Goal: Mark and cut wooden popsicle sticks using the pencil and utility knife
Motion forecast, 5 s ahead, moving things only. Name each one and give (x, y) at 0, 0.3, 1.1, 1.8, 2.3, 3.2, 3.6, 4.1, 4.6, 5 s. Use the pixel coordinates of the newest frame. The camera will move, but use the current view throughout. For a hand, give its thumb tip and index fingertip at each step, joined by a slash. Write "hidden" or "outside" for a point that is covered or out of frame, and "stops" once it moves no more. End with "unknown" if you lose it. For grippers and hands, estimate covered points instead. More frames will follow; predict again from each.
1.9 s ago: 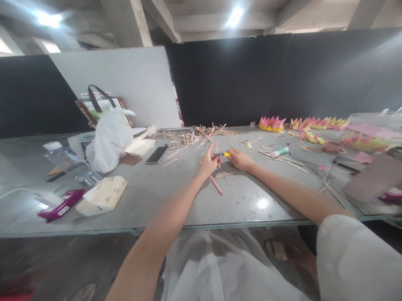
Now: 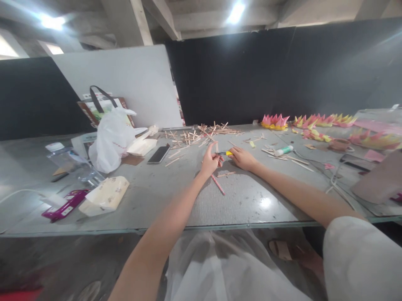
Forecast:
right hand: (229, 156)/(229, 156) (229, 155)/(229, 156) (229, 155)/(229, 156) (229, 155)/(229, 156) (229, 156)/(227, 153) (228, 156)/(229, 153) (229, 155)/(230, 153) (230, 154)/(228, 151) (230, 157)/(223, 149) (230, 157)/(223, 148)

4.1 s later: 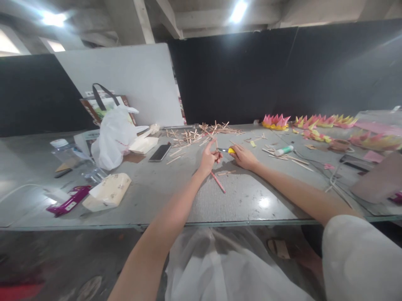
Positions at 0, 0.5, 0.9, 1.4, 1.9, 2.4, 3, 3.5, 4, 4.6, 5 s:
left hand: (221, 154)/(216, 139) (223, 153)/(218, 138) (222, 155)/(219, 139) (223, 156)/(219, 139) (224, 154)/(219, 140) (227, 154)/(220, 141) (225, 154)/(218, 140) (220, 155)/(214, 139) (221, 155)/(216, 139) (221, 157)/(219, 143) (222, 157)/(222, 143)

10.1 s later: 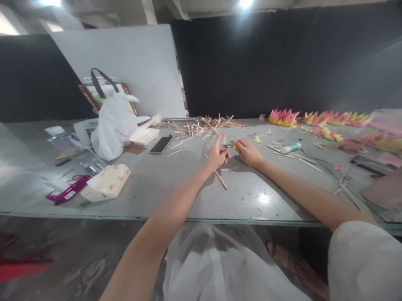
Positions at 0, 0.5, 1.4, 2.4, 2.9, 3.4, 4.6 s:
wooden popsicle stick: (225, 141) (226, 142) (226, 142) (227, 141) (227, 141) (227, 140) (217, 138)
left hand: (229, 150)/(225, 133) (229, 151)/(226, 132) (229, 152)/(228, 134) (231, 151)/(226, 133) (231, 150)/(226, 133) (232, 150)/(226, 132) (221, 145)/(215, 131)

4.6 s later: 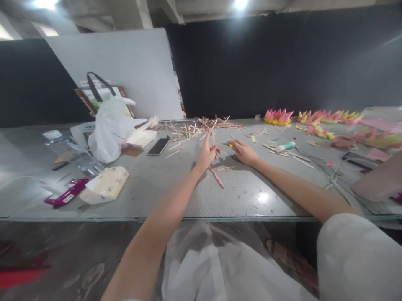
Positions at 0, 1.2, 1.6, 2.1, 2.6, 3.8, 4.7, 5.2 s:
yellow and black utility knife: (232, 145) (229, 146) (231, 147) (229, 146) (225, 146) (223, 150) stops
left hand: (217, 146)/(212, 131) (219, 148)/(219, 139) (218, 147)/(220, 138) (218, 147)/(220, 139) (215, 140)/(212, 135) (214, 147)/(214, 136) (215, 145)/(216, 136) (213, 145)/(214, 133)
right hand: (233, 148)/(226, 143) (230, 149)/(224, 145) (231, 149)/(224, 145) (231, 149)/(224, 146) (225, 148)/(222, 148) (224, 151)/(220, 151) (224, 152)/(221, 152) (222, 152)/(218, 145)

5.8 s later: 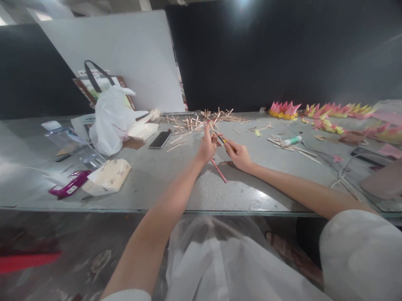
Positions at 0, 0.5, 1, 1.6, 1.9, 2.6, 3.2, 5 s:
yellow and black utility knife: (226, 143) (226, 143) (227, 143) (225, 141) (225, 142) (222, 140) (223, 142) (235, 147)
left hand: (219, 134)/(214, 122) (220, 133)/(213, 120) (216, 137)/(218, 127) (215, 139)/(217, 129) (216, 141)/(218, 132) (215, 140)/(215, 131) (217, 143)/(216, 133) (219, 138)/(215, 135)
right hand: (225, 144)/(221, 139) (226, 144)/(221, 140) (225, 143)/(220, 139) (223, 140)/(220, 145) (224, 140)/(221, 146) (219, 138)/(220, 145) (221, 141)/(220, 148) (232, 139)/(227, 145)

